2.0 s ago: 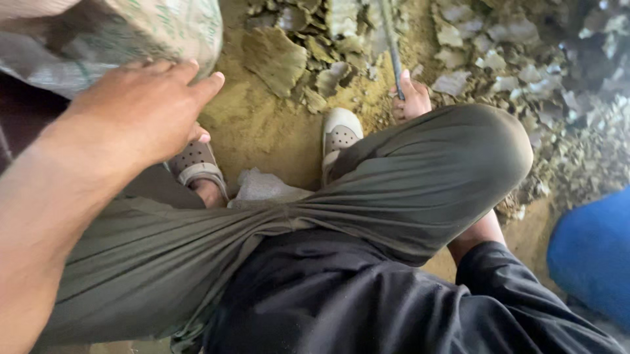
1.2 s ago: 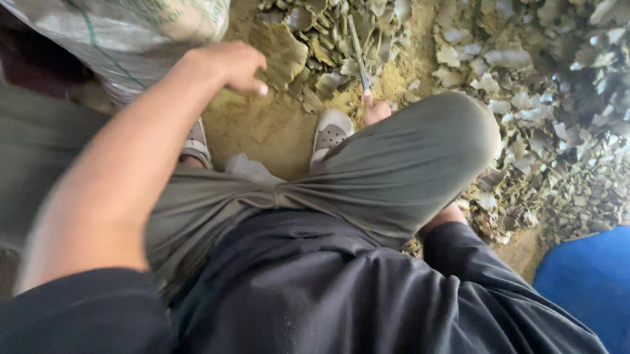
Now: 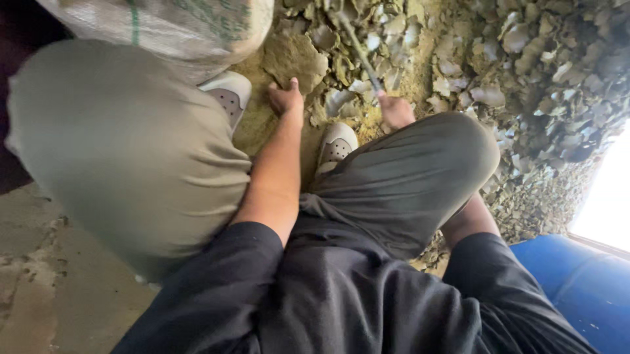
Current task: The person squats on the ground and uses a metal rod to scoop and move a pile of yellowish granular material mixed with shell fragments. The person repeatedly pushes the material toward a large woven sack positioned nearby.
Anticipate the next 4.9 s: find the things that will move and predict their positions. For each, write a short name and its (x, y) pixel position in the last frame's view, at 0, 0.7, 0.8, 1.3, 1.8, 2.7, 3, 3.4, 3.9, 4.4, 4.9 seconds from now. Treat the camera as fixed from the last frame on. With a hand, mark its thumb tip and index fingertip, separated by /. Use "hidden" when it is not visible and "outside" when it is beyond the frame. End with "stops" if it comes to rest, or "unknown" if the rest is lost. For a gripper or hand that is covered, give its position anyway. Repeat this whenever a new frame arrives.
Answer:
metal rod: (360, 54) (357, 48) (366, 33) (380, 27) (380, 34) (346, 51) (340, 59) (347, 61) (355, 57) (366, 50) (345, 42)
left hand: (295, 76)/(274, 82) (293, 83)/(280, 89) (288, 77)/(279, 83) (283, 62)/(274, 66) (283, 59)/(271, 66) (287, 69)/(276, 68) (287, 66)/(277, 71) (287, 63)/(279, 63) (283, 64)/(276, 66) (291, 64)/(282, 64) (288, 65)/(282, 63)
right hand: (377, 91)/(383, 110) (372, 74)/(381, 99) (376, 78)/(379, 103) (383, 65)/(376, 88) (376, 66)/(363, 87) (353, 87)/(344, 113) (351, 91)/(345, 117) (356, 91)/(352, 111) (357, 94)/(353, 117) (363, 75)/(355, 96) (351, 73)/(342, 94)

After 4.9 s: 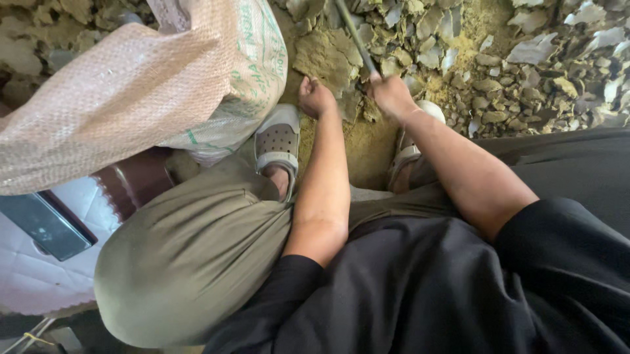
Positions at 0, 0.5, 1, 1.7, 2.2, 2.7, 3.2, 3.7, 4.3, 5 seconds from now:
metal rod: (356, 37) (352, 29) (349, 8) outside outside outside outside outside outside outside
right hand: (374, 67)/(373, 90) (370, 67)/(368, 88) (360, 38)/(362, 50) (332, 15)/(335, 27) (320, 32)/(330, 46) (323, 33)/(329, 42) (311, 8)/(323, 18) outside/(342, 10) outside/(359, 17) (354, 5)/(352, 27)

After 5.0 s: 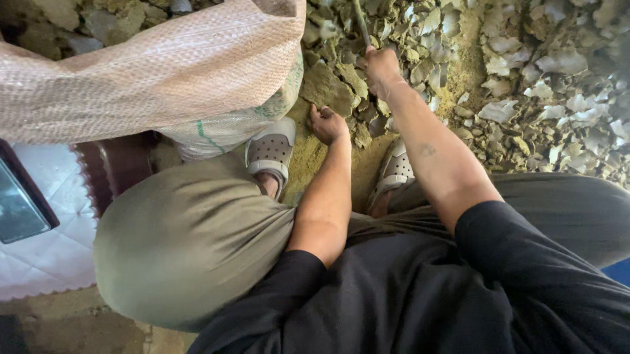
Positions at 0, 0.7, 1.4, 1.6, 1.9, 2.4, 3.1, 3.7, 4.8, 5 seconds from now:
metal rod: (361, 24) (352, 27) (367, 12) (361, 2) (354, 18) (327, 52) (363, 82) (368, 85) (334, 77) (328, 76)
large flat yellowish shell slab: (327, 88) (327, 88) (327, 88) (327, 88) (327, 88) (321, 86) (343, 67) hidden hidden hidden
left hand: (322, 105)/(313, 104) (323, 103)/(314, 101) (323, 105)/(313, 103) (322, 106)/(312, 105) (321, 105)/(313, 105) (323, 105)/(314, 104) (338, 101)/(337, 84) (343, 102)/(333, 85) (301, 97)/(294, 100) (300, 95)/(291, 96)
right hand: (371, 50)/(365, 67) (361, 55)/(354, 72) (370, 25)/(361, 37) outside/(353, 13) (357, 37)/(346, 51) (343, 78)/(349, 91) (373, 114)/(375, 131) (375, 124)/(379, 140) (347, 106)/(348, 119) (340, 103)/(347, 118)

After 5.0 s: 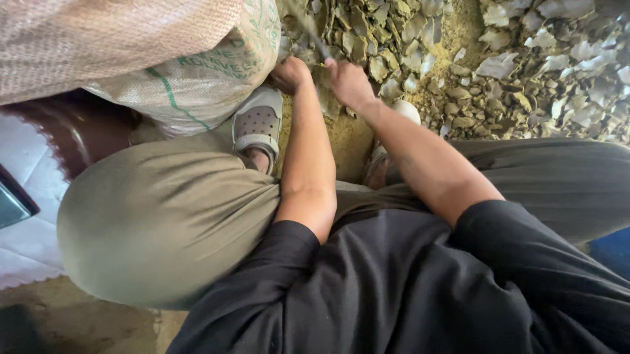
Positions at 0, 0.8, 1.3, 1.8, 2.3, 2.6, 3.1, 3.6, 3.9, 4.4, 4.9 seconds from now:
metal rod: (311, 33) (330, 73) (341, 62) (365, 57) (375, 55) (331, 66) (331, 60) (328, 72) (331, 75) (331, 87) (335, 75)
small grey-tan shell fragment: hidden hidden (312, 73) (320, 83) (309, 55) (308, 50) (312, 52) (312, 56) (314, 58) hidden hidden
left hand: (285, 62)/(277, 65) (291, 68)/(284, 65) (332, 97)/(321, 96) (322, 94)/(313, 100) (302, 75)/(291, 75) (312, 79)/(308, 70) (315, 83)/(310, 69) (315, 83)/(309, 69) (315, 84)/(311, 68) (302, 89)/(296, 87) (307, 81)/(300, 73)
right hand: (327, 62)/(337, 79) (353, 102)/(359, 119) (358, 96)/(364, 110) (376, 89)/(379, 104) (380, 91)/(379, 110) (352, 97)/(357, 113) (346, 96)/(349, 113) (347, 108)/(353, 121) (351, 113)/(356, 127) stops

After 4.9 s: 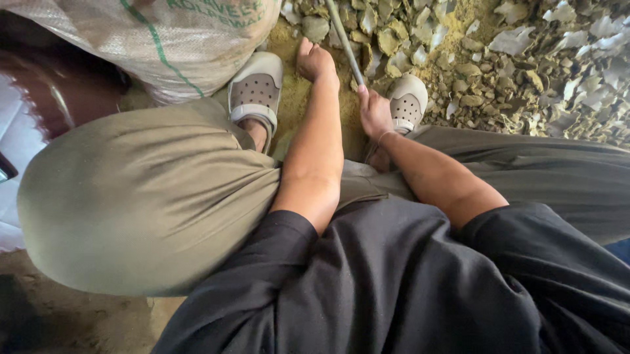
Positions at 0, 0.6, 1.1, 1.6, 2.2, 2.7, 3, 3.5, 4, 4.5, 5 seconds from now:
metal rod: (345, 44) (335, 52) (351, 42) (332, 53) (355, 34) (335, 36) (362, 25) (362, 15) (357, 13) (341, 21) (378, 10)
left hand: (314, 49)/(306, 40) (315, 59)/(308, 46) (305, 56)/(296, 48) (303, 43)/(273, 38) (307, 38)/(288, 30) (301, 45)/(295, 37) (311, 70)/(303, 65) (325, 47)/(317, 41) (331, 68)/(324, 69) (342, 64)/(335, 68) (317, 52)/(303, 51)
right hand: (361, 91)/(365, 108) (352, 91)/(355, 107) (364, 85)/(368, 100) (355, 88)/(362, 104) (365, 79)/(368, 98) (356, 80)/(359, 94) (368, 62)/(366, 81) (372, 52)/(374, 74) (366, 44)/(366, 63) (361, 59)/(368, 76) (380, 43)/(378, 64)

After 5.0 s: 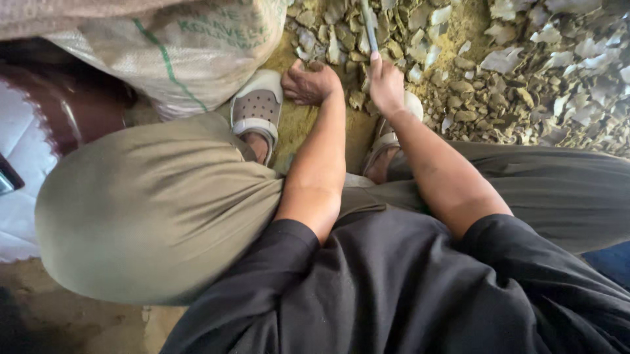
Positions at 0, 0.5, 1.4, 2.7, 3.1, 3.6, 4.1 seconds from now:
metal rod: (370, 28) (358, 23) outside outside outside outside outside
left hand: (313, 68)/(298, 67) (323, 61)/(314, 61) (332, 56)/(329, 63) (306, 37)/(301, 38) (308, 36)/(306, 39) (309, 39)/(306, 34) (307, 41)/(304, 41)
right hand: (373, 58)/(371, 78) (365, 45)/(368, 59) outside outside outside outside outside

